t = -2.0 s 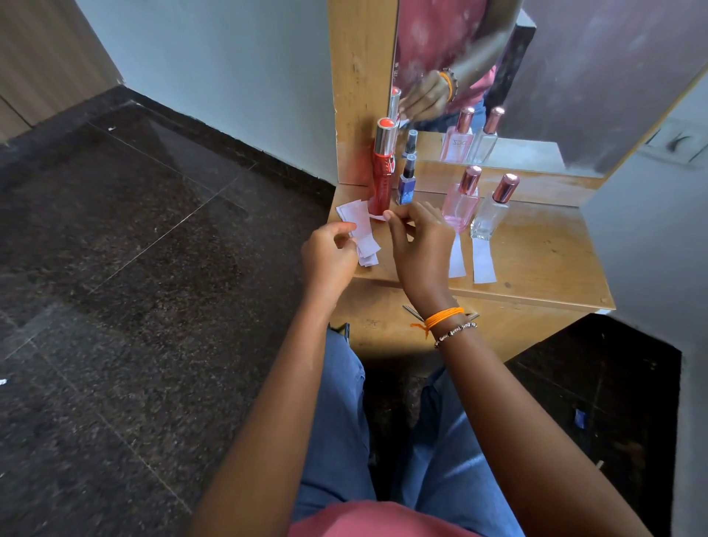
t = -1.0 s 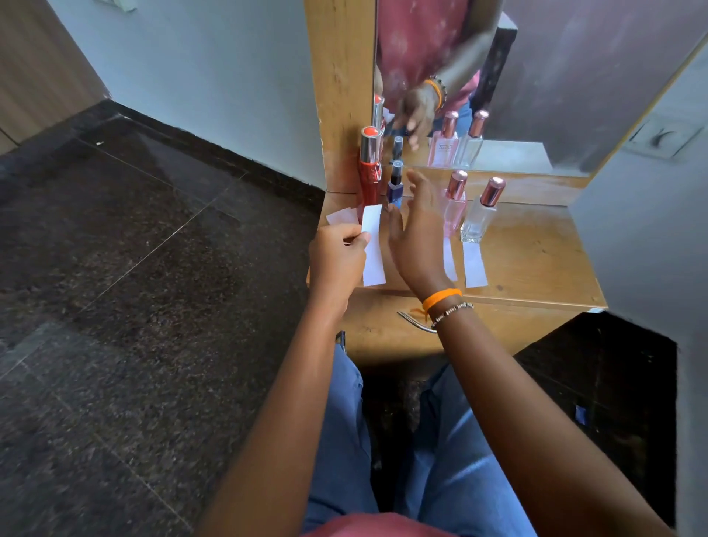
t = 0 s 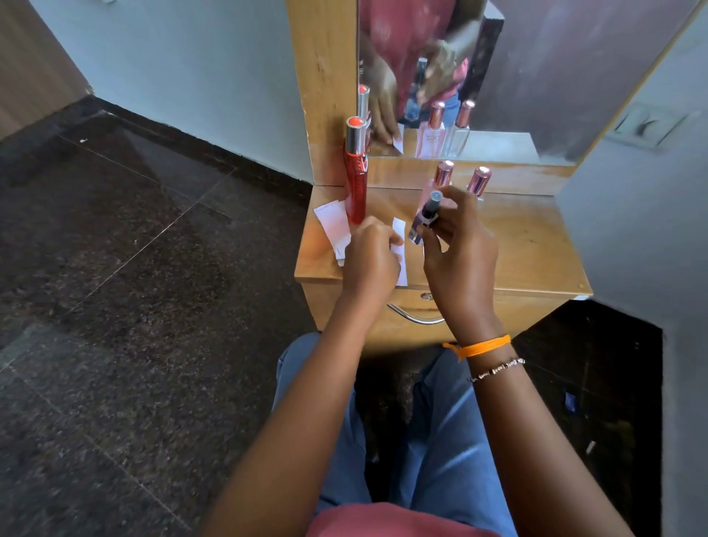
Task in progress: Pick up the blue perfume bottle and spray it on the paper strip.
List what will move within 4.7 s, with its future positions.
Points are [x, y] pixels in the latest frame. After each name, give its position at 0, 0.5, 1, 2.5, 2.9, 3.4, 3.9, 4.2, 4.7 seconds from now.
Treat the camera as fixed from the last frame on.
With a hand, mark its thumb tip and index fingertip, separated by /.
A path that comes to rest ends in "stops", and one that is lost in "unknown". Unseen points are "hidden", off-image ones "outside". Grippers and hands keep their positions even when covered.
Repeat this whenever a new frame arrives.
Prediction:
small blue perfume bottle: [421, 224] [430, 244] [419, 261] [430, 279] [432, 262] [442, 254] [455, 252] [453, 253] [466, 252]
small clear cap: [435, 198] [440, 207] [436, 224] [488, 202] hidden hidden hidden hidden hidden
white paper strip: [399, 251] [416, 260] [416, 260] [416, 260] [416, 260] [416, 260] [416, 260] [431, 239] [457, 266]
left hand: [393, 250]/[398, 237] [424, 227]/[431, 218] [427, 233]/[434, 225] [436, 242]/[458, 259] [437, 238]/[447, 230] [438, 237]/[444, 222] [382, 230]/[392, 213] [385, 236]/[389, 210] [413, 231]/[411, 231]
right hand: [426, 227]/[437, 191] [424, 239]/[441, 210] [433, 218]/[443, 216] [489, 200]/[481, 213] [485, 261]/[480, 254] [453, 258]/[445, 231] [450, 259]/[459, 225] [449, 258]/[456, 223] [465, 255]/[455, 207]

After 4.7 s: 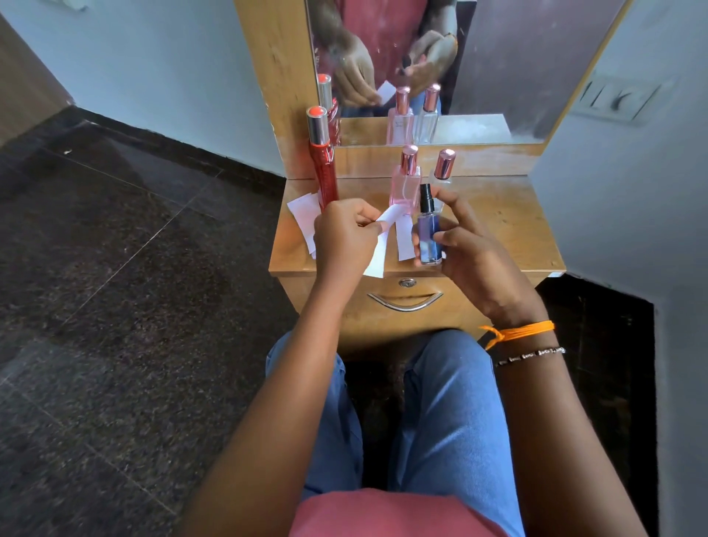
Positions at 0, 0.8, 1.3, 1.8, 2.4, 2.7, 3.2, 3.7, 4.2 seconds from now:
small blue perfume bottle: [429, 234] [433, 224] [430, 241] [433, 244] [438, 244] [458, 235] [497, 238] [511, 219] [497, 227]
white paper strip: [382, 239] [390, 242] [397, 254] [402, 260] [404, 263] [406, 259] [451, 252] [475, 232] [470, 230]
left hand: [382, 218]/[381, 218] [390, 227]/[387, 218] [398, 240]/[398, 231] [403, 245]/[404, 235] [405, 249]/[404, 240] [408, 245]/[405, 238] [441, 240]/[436, 233] [430, 240]/[437, 231] [428, 240]/[439, 229]
right hand: [432, 237]/[418, 190] [428, 231]/[411, 180] [411, 244]/[405, 212] [414, 243]/[408, 220] [413, 240]/[415, 221] [451, 231]/[447, 202] [458, 239]/[476, 223] [482, 221]/[504, 203] [464, 229]/[485, 210]

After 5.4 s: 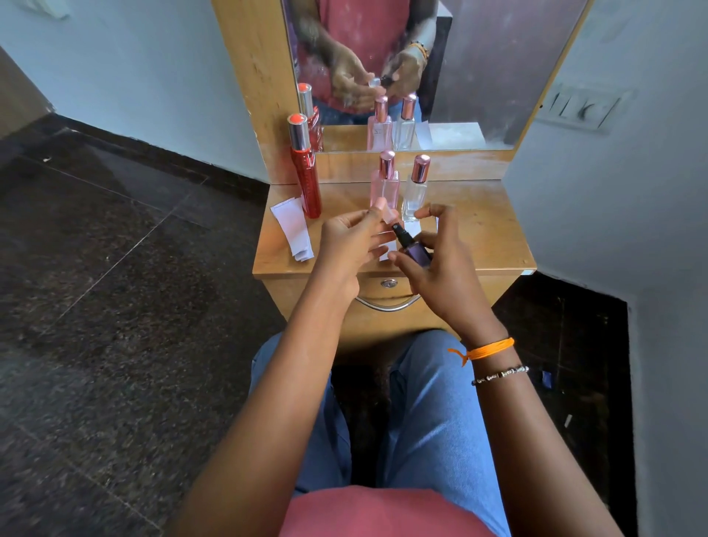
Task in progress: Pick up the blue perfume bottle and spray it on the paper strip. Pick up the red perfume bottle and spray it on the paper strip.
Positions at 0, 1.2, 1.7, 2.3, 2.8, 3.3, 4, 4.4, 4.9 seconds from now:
small blue perfume bottle: [416, 251] [480, 219] [448, 197] [440, 200] stops
small clear cap: [391, 218] [481, 186] [460, 170] [449, 173] stops
left hand: [385, 199]/[398, 213] [429, 242]/[440, 242] [443, 254]/[446, 234] [441, 258]/[441, 237] [421, 243]/[425, 227] [264, 250]/[276, 230] [266, 260]/[284, 233] stops
right hand: [390, 251]/[415, 217] [482, 217]/[499, 183] [452, 203]/[471, 164] [445, 209]/[460, 168] [458, 208]/[477, 183] [308, 261]/[300, 236] [296, 249]/[301, 235] [294, 242]/[308, 231] [300, 239]/[308, 237]

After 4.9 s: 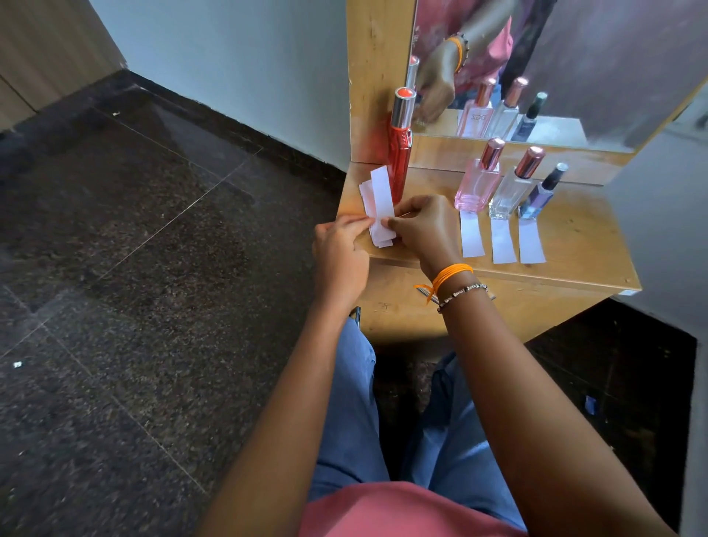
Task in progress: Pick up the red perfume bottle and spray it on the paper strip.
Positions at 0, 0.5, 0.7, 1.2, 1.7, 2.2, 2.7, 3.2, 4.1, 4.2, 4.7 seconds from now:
red perfume bottle: [398, 162] [398, 162] [398, 162] [398, 162] [421, 165] [497, 198] [480, 221] [486, 214] [487, 258] [488, 260] [493, 246]
silver cap with red top: [403, 106] [403, 106] [403, 106] [403, 106] [434, 110] [520, 140] [514, 154] [546, 118] [584, 238] stops
white paper strip: [383, 202] [402, 207] [410, 215] [390, 217] [384, 216] [432, 228] [440, 208] stops
left hand: [347, 240]/[368, 213] [362, 218]/[371, 198] [397, 210]/[393, 186] [387, 214]/[370, 199] [378, 207]/[380, 212] [431, 215]/[419, 207] [480, 173]/[483, 167] [524, 212]/[507, 172] [509, 246]/[500, 221] [509, 248]/[500, 224] [490, 217]/[497, 200]
right hand: [379, 222]/[386, 222] [402, 219]/[414, 240] [409, 226]/[429, 248] [389, 170]/[409, 139] [411, 169]/[423, 141] [483, 211]/[494, 179] [481, 227]/[498, 201] [533, 116]/[531, 116] [569, 237]/[589, 210] [563, 243]/[584, 216] [481, 246]/[519, 178]

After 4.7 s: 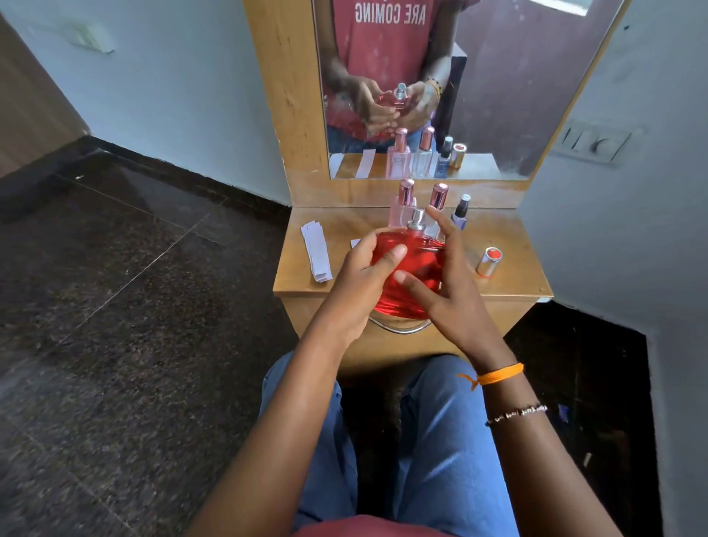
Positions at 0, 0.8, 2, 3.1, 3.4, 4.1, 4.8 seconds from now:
red perfume bottle: [409, 272] [430, 294] [414, 280] [429, 288] [426, 290] [427, 270] [429, 278]
silver cap with red top: [489, 261] [489, 261] [489, 261] [489, 261] [489, 261] [489, 261] [459, 219]
white paper strip: [355, 244] [366, 265] [383, 273] [372, 253] stops
left hand: [403, 247]/[409, 232] [368, 254]/[353, 237] [387, 262]/[389, 246] [369, 239]/[361, 224] [365, 237]/[353, 217] [425, 284]/[420, 255] [430, 288]/[427, 254]
right hand: [398, 273]/[421, 212] [422, 269]/[433, 225] [399, 288]/[400, 232] [409, 285]/[419, 228] [406, 284]/[417, 229] [480, 247]/[479, 223] [449, 228]/[447, 195]

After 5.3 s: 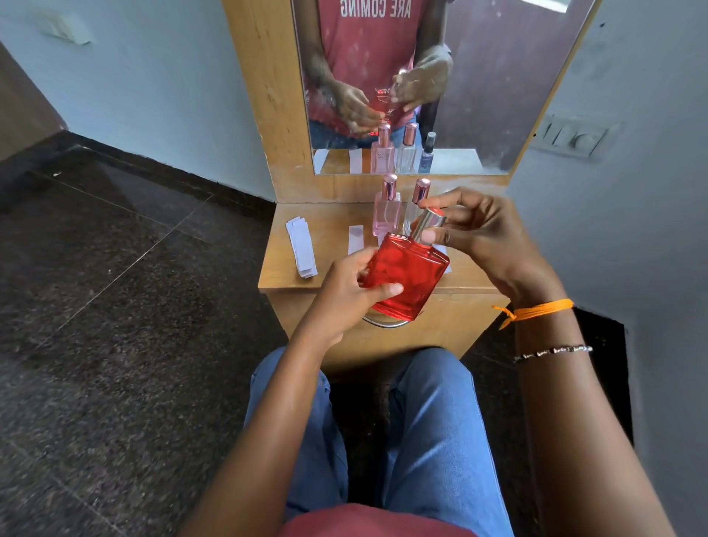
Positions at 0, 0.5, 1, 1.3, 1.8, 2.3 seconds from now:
red perfume bottle: [404, 276] [388, 253] [359, 201] [358, 197] [357, 204] [355, 204]
silver cap with red top: [427, 225] [419, 198] [376, 144] [368, 150] [361, 163] [359, 167]
left hand: [402, 286]/[402, 255] [392, 261]/[385, 228] [334, 240]/[326, 218] [324, 265]/[344, 258] [318, 268]/[337, 256] [311, 267]/[331, 254]
right hand: [419, 236]/[418, 207] [402, 225]/[414, 191] [356, 187]/[379, 178] [355, 182]/[375, 182] [353, 191]/[373, 188] [342, 202]/[377, 185]

